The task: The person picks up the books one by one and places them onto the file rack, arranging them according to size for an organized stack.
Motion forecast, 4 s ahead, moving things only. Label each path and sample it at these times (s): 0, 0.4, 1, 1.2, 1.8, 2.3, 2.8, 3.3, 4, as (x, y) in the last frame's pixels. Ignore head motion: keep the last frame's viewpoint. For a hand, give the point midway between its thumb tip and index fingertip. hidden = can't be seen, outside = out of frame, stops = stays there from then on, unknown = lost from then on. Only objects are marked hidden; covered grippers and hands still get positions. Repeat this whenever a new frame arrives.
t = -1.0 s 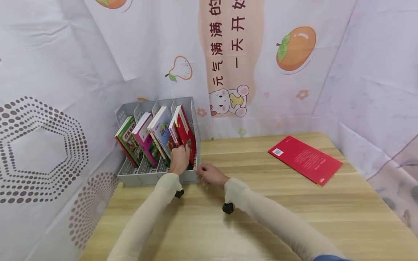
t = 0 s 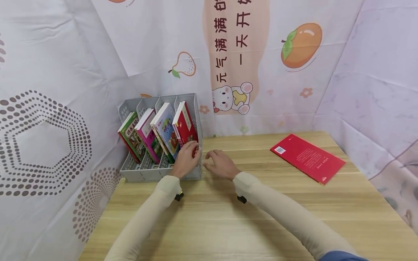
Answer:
left hand: (204, 147) (212, 150) (225, 152) (230, 153) (239, 158) (243, 159) (241, 161) (239, 162) (234, 160)
right hand: (208, 162) (218, 159) (239, 160) (246, 160) (262, 160) (284, 164) (307, 168) (320, 179) (323, 177)

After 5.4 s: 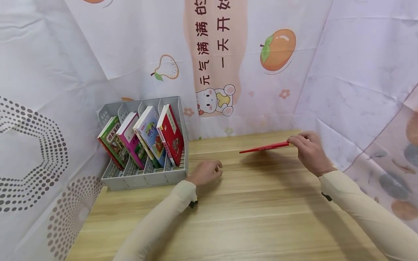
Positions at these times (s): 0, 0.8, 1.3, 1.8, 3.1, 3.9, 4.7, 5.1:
red book with white barcode: (268, 147) (260, 155) (259, 151) (250, 143) (210, 131) (187, 128) (172, 128) (169, 130)
left hand: (225, 171) (239, 171) (242, 172) (235, 170) (210, 155) (193, 147) (178, 157) (176, 157)
right hand: (299, 141) (283, 148) (270, 145) (274, 143) (260, 152) (246, 155) (239, 158) (231, 160)

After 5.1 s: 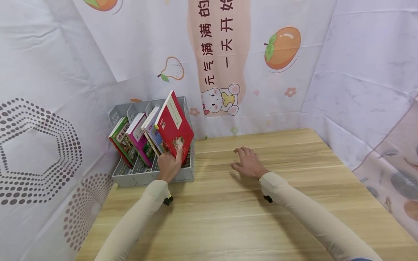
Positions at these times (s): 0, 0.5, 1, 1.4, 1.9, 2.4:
red book with white barcode: (174, 129) (172, 129) (168, 129) (165, 129) (170, 129) (173, 132)
right hand: (236, 158) (234, 160) (233, 161) (233, 161) (229, 162) (229, 164)

